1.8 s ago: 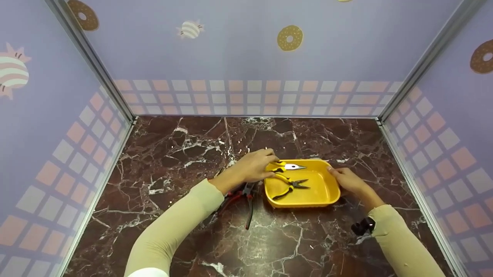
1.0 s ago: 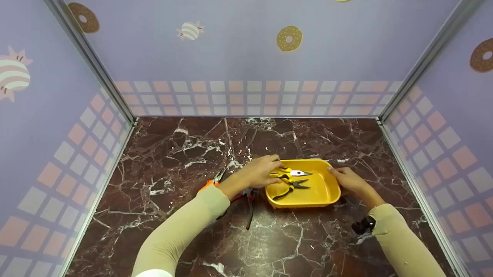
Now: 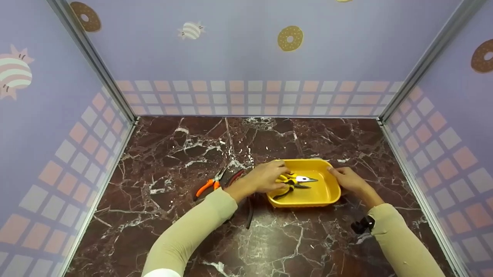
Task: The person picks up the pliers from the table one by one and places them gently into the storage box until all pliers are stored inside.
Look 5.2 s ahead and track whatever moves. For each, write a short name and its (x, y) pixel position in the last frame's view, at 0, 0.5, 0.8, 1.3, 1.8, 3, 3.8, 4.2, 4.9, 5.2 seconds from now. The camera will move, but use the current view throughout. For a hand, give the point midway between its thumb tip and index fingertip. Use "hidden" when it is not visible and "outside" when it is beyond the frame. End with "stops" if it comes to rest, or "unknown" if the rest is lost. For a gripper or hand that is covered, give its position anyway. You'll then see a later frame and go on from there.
yellow and black combination pliers: (294, 179) (295, 182) (295, 184) (295, 186) stops
left hand: (286, 177) (286, 179) (287, 182) (287, 185) (287, 186) (287, 186) (286, 187) (286, 187) (286, 187) (285, 181)

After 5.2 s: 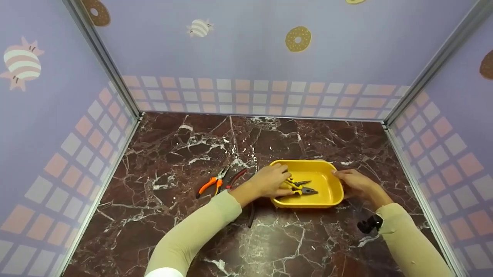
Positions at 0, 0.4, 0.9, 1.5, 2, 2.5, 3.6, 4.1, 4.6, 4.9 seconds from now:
left hand: (288, 182) (280, 173) (269, 168) (257, 164) (249, 162) (239, 160) (225, 166) (221, 173) stops

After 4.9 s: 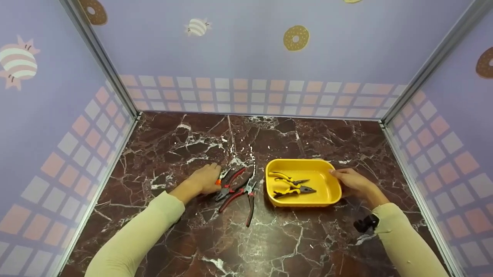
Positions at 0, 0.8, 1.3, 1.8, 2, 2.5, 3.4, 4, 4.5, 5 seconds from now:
orange-handled long-nose pliers: (216, 181) (214, 181) (214, 178) (215, 173) (215, 173) (216, 169) (227, 161) (232, 160) (240, 156) (250, 153)
left hand: (217, 174) (213, 175) (210, 177) (211, 171) (212, 173) (214, 169) (225, 161) (231, 160) (237, 156) (247, 154)

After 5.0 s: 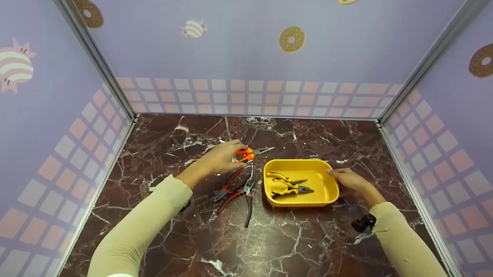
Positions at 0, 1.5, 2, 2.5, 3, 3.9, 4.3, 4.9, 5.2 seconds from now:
orange-handled long-nose pliers: (247, 154) (272, 152) (279, 157) (283, 163) (284, 166) (287, 169) (289, 171) stops
left hand: (245, 155) (269, 153) (276, 158) (280, 162) (281, 166) (283, 169) (286, 171) stops

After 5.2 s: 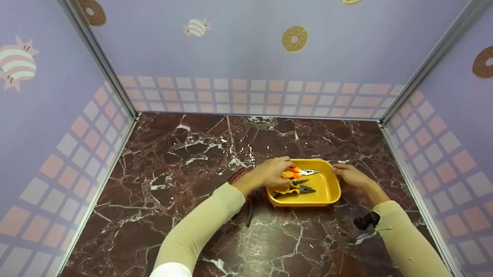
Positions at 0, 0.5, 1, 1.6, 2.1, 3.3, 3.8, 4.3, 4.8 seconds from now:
left hand: (291, 172) (293, 173) (292, 175) (292, 176) (292, 175) (291, 173) (287, 171) (287, 170) (278, 162)

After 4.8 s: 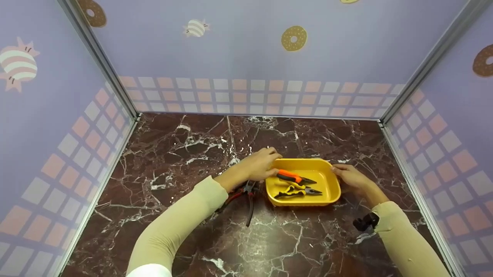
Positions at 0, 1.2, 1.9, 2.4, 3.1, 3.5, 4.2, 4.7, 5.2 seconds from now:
left hand: (278, 161) (258, 159) (244, 162) (240, 166) (238, 172) (237, 175) stops

